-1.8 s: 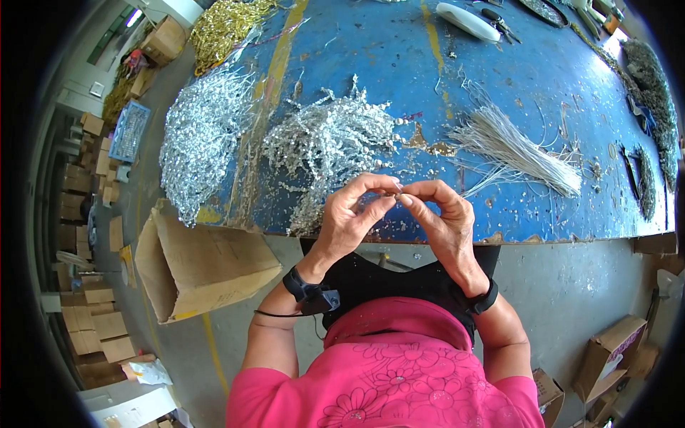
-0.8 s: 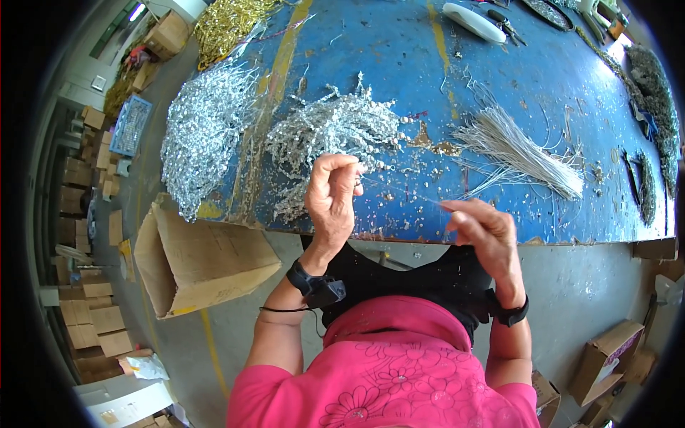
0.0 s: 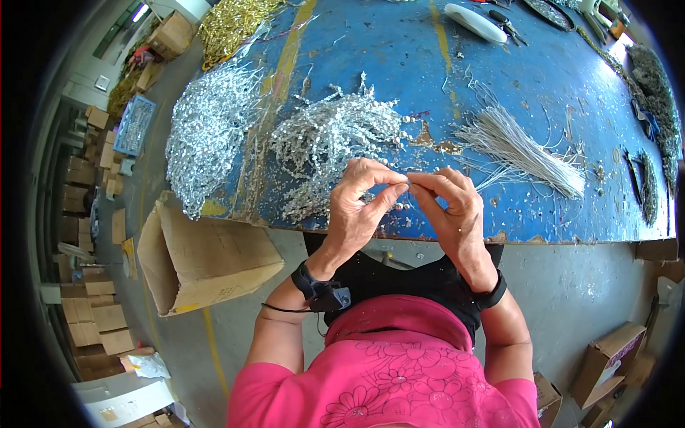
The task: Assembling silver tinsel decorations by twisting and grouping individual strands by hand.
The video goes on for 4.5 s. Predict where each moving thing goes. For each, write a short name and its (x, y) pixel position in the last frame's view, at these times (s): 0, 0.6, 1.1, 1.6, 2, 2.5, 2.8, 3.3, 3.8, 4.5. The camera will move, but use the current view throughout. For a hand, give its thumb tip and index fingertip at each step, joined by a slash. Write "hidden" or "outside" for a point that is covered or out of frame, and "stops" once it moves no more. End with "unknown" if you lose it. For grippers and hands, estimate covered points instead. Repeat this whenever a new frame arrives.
silver tinsel strand: (396, 205) (398, 206) (392, 213) (387, 211) stops
left hand: (402, 188)/(399, 183) (401, 193)/(400, 184) (397, 199)/(400, 192) (389, 194)/(394, 178) (387, 197)/(390, 190) (370, 179)/(371, 177) (372, 179)/(374, 175) (384, 193)/(388, 188) stops
right hand: (416, 192)/(417, 180) (413, 197)/(412, 184) (409, 199)/(403, 203) (410, 195)/(408, 200) (404, 200)/(402, 203) (413, 186)/(406, 182) (404, 207)/(399, 193) (397, 201)/(399, 191) (398, 200)/(402, 193) (403, 197)/(402, 188)

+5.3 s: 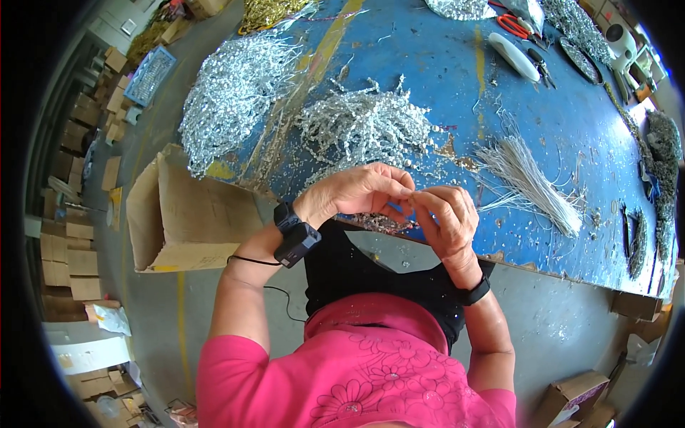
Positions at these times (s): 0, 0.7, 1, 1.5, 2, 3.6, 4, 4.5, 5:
silver tinsel strand: (383, 223) (415, 211) (417, 213) (415, 212) (417, 208) (412, 243) (365, 233) (155, 155) hidden
left hand: (406, 187)/(412, 194) (420, 192)/(420, 189) (418, 196)/(420, 186) (412, 191)/(413, 188) (410, 194)/(409, 192) (404, 246)/(413, 230) (351, 241)/(371, 232) (135, 120)/(146, 104) (289, 80)/(290, 76)
right hand: (418, 202)/(419, 193) (434, 192)/(435, 194) (436, 190)/(430, 190) (429, 194)/(425, 191) (431, 198)/(427, 198) (443, 206)/(433, 191) (375, 203)/(362, 177) (375, 202)/(370, 174) (423, 232)/(421, 220)

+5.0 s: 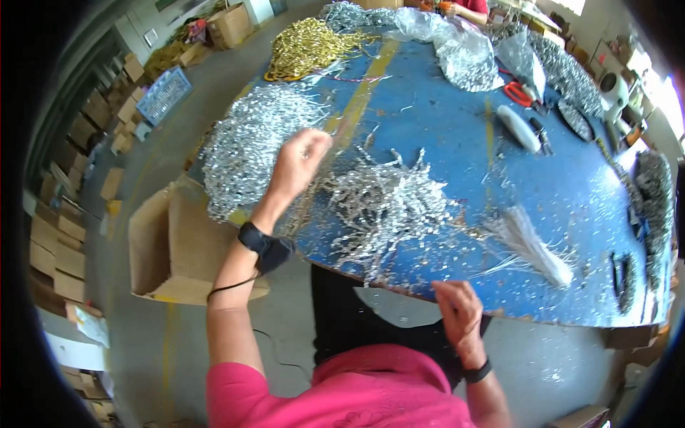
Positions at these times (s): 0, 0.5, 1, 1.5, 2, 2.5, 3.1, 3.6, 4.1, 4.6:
silver tinsel strand: hidden hidden (353, 184) (398, 252) (411, 263) (412, 275) (414, 279) (414, 280) (413, 268) (410, 257)
left hand: (325, 145)/(326, 141) (373, 165)/(374, 158) (344, 148)/(353, 138) (434, 280)/(441, 269) (417, 242)/(427, 240) (416, 255)/(421, 247) (423, 264)/(423, 251) (425, 265)/(425, 260) (426, 253)/(421, 251) (415, 240)/(413, 238)
right hand: (436, 295)/(436, 285) (457, 306)/(461, 295) (460, 302)/(473, 282) (442, 314)/(446, 305) (448, 307)/(453, 304) (439, 272)/(443, 268) (434, 269)/(440, 264) (434, 268)/(439, 262) (434, 289)/(420, 292) (469, 317)/(461, 315)

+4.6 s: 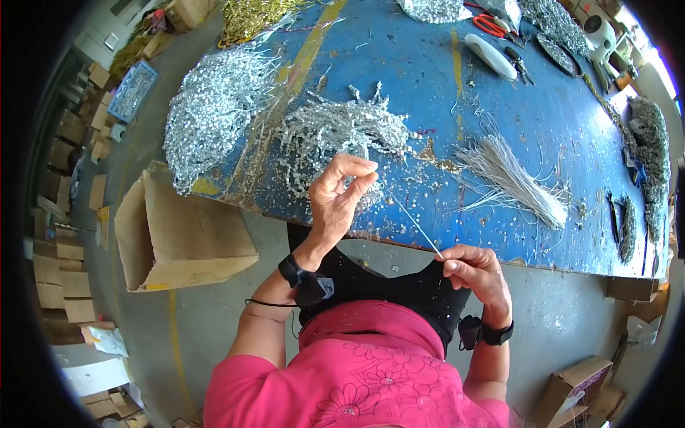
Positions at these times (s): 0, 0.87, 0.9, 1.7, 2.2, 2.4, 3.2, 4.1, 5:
silver tinsel strand: (370, 197) (379, 221) (379, 223) (390, 223) (392, 224) (397, 225) (394, 222) (392, 222) (387, 222)
left hand: (373, 177)/(369, 174) (395, 208)/(393, 204) (397, 211)/(395, 207) (398, 198)/(395, 194) (399, 203)/(398, 198) (405, 209)/(404, 202) (394, 212)/(398, 203) (393, 214)/(393, 209) (393, 203)/(396, 201)
right hand: (449, 262)/(440, 260) (530, 219)/(529, 217) (535, 218)/(534, 217) (419, 207)/(424, 201) (416, 212)/(420, 204) (418, 206)/(418, 199) (411, 212)/(408, 214) (406, 219)/(410, 203) (407, 211)/(410, 201)

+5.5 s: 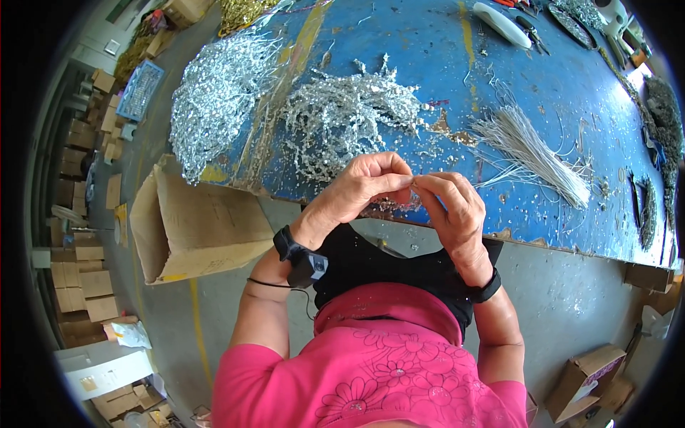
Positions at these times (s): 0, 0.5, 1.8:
silver tinsel strand: (396, 203) (397, 202) (414, 200)
left hand: (406, 177)/(410, 182) (408, 173)/(409, 175) (428, 190)/(428, 181)
right hand: (422, 189)/(424, 179) (420, 188)/(424, 179) (438, 181)/(440, 180)

